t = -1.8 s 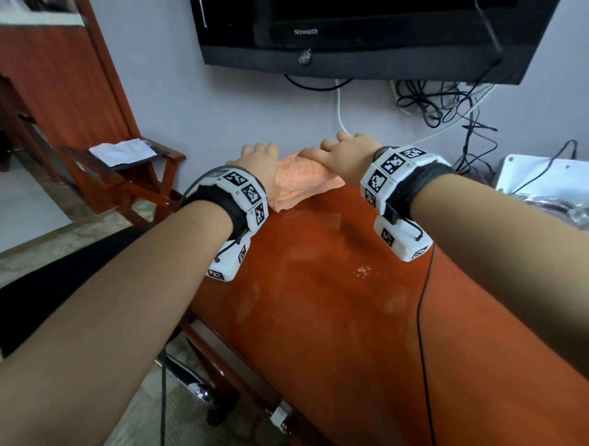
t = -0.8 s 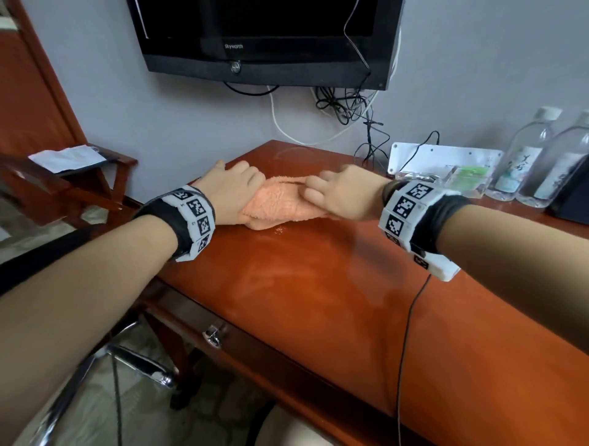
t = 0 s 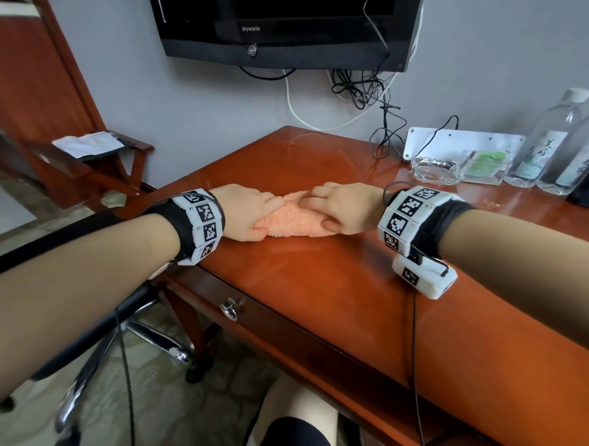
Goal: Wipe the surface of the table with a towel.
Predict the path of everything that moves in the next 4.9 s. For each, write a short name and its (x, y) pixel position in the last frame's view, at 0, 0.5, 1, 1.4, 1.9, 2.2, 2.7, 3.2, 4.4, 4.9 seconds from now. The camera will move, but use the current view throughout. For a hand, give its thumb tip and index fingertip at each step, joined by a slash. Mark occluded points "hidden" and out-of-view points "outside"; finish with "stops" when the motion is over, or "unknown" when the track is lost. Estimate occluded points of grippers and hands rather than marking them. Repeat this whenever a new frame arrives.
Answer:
orange towel: (293, 218) (293, 217) (297, 212) (287, 209) (337, 188) (440, 184) (573, 196) (584, 190) (563, 215) (563, 236)
left hand: (272, 228)/(287, 200) (277, 218)/(299, 196) (263, 224)/(275, 208) (253, 217)/(286, 197) (310, 179)/(340, 179) (409, 171)/(440, 172) (541, 163)/(571, 181) (542, 170)/outside (533, 204)/(563, 205) (523, 219)/(561, 226)
right hand: (319, 220)/(294, 198) (319, 213)/(292, 199) (319, 210)/(295, 202) (311, 223)/(296, 201) (364, 201)/(351, 178) (472, 203)/(458, 181) outside outside outside/(571, 206) outside/(574, 223)

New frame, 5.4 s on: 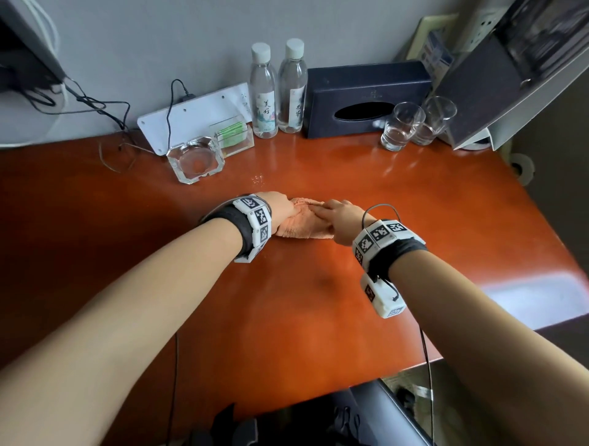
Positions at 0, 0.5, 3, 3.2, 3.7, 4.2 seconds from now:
orange towel: (304, 220) (306, 231) (251, 200) (257, 209) (267, 230) (273, 245)
left hand: (287, 214)/(287, 209) (276, 235)/(300, 216) (227, 206)/(242, 196) (232, 213)/(242, 209) (239, 233)/(252, 228) (242, 246)/(258, 240)
right hand: (332, 229)/(308, 201) (333, 228)/(308, 215) (262, 187)/(242, 176) (271, 199)/(251, 193) (293, 219)/(262, 211) (301, 241)/(268, 222)

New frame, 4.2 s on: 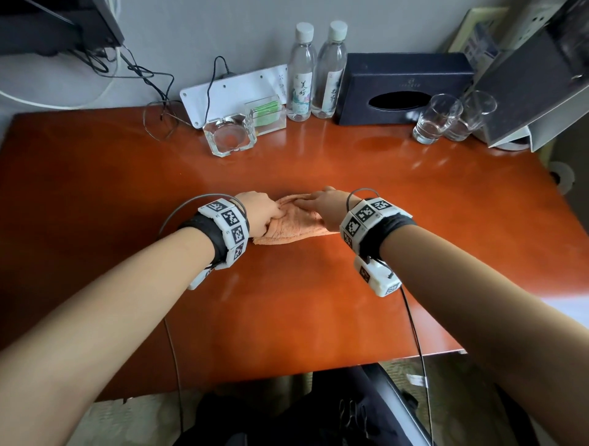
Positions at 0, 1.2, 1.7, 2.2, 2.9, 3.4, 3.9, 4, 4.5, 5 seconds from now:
orange towel: (296, 222) (441, 241) (436, 246) (438, 255) (500, 278) (485, 285) (483, 283) (497, 262) (473, 269) (471, 279)
left hand: (267, 219)/(282, 216) (408, 215)/(441, 221) (408, 218)/(430, 231) (411, 227)/(440, 239) (479, 236)/(488, 248) (457, 274)/(483, 253) (458, 267)/(466, 251) (469, 252)/(487, 232) (416, 251)/(432, 234) (452, 268)/(477, 250)
right hand: (324, 221)/(293, 200) (481, 248)/(461, 230) (462, 261)/(458, 239) (473, 268)/(463, 250) (547, 284)/(543, 286) (501, 305)/(511, 289) (493, 309)/(502, 286) (504, 293)/(521, 273) (508, 284)/(512, 266) (473, 304)/(487, 275)

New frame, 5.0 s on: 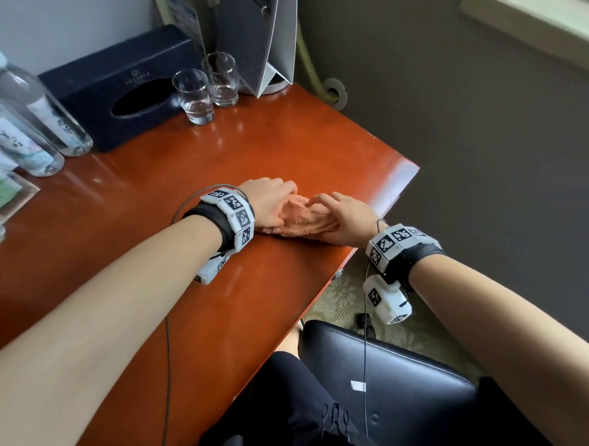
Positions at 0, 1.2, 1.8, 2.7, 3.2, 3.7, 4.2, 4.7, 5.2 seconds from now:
orange towel: (302, 219) (382, 136) (362, 150) (325, 112) (296, 116) (271, 114) (272, 112) (301, 105) (324, 110)
left hand: (282, 221)/(292, 192) (365, 127)/(377, 118) (338, 145)/(355, 137) (307, 119)/(317, 99) (273, 118)/(289, 100) (255, 126)/(259, 102) (258, 110)/(256, 108) (289, 108)/(288, 100) (303, 114)/(313, 101)
right hand: (313, 238)/(311, 206) (390, 138)/(391, 128) (374, 165)/(371, 141) (346, 117)/(331, 98) (314, 121)/(301, 101) (286, 107)/(266, 95) (278, 101)/(275, 100) (299, 98)/(300, 97) (334, 111)/(328, 96)

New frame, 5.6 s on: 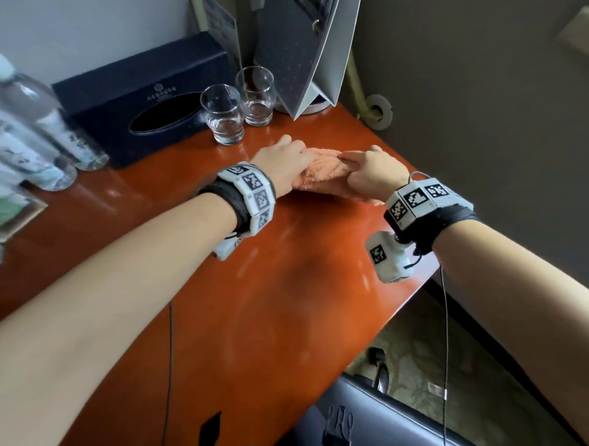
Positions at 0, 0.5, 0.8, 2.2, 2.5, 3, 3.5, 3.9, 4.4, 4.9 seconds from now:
orange towel: (326, 173) (287, 239) (296, 247) (326, 401) (282, 428) (160, 412) (222, 382) (253, 399) (183, 440) outside
left hand: (287, 172)/(313, 152) (250, 226)/(285, 214) (263, 236)/(294, 222) (267, 404)/(304, 378) (214, 439)/(259, 401) outside/(122, 396) (145, 398)/(198, 363) (173, 381)/(225, 361) (104, 413)/(160, 393) (46, 437)/(110, 409)
right hand: (356, 174)/(337, 153) (300, 258)/(313, 232) (309, 272)/(319, 236) (361, 412)/(326, 355) (313, 433)/(281, 378) (185, 403)/(160, 365) (247, 372)/(230, 334) (270, 420)/(262, 363) outside/(197, 410) outside/(163, 415)

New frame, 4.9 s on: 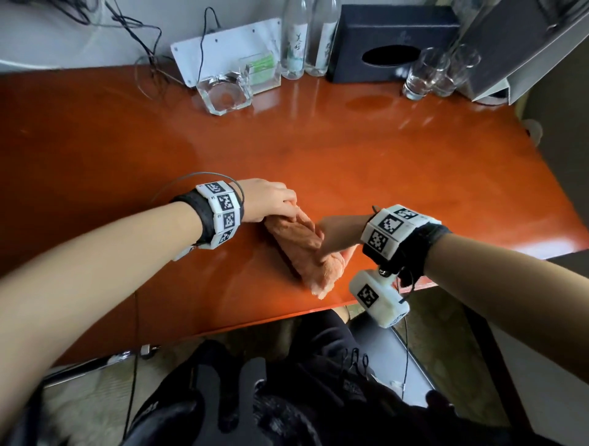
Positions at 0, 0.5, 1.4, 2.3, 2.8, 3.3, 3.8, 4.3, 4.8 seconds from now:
orange towel: (306, 246) (310, 182) (273, 189) (252, 206) (254, 237) (237, 255) (208, 269) (195, 272) (198, 266)
left hand: (264, 206)/(293, 215) (261, 168)/(298, 154) (240, 168)/(271, 155) (218, 194)/(248, 186) (217, 220)/(254, 217) (195, 237)/(238, 229) (160, 251)/(208, 240) (150, 262)/(183, 249) (186, 327)/(198, 316)
right hand: (312, 258)/(315, 239) (329, 175)/(325, 161) (275, 185)/(284, 185) unknown

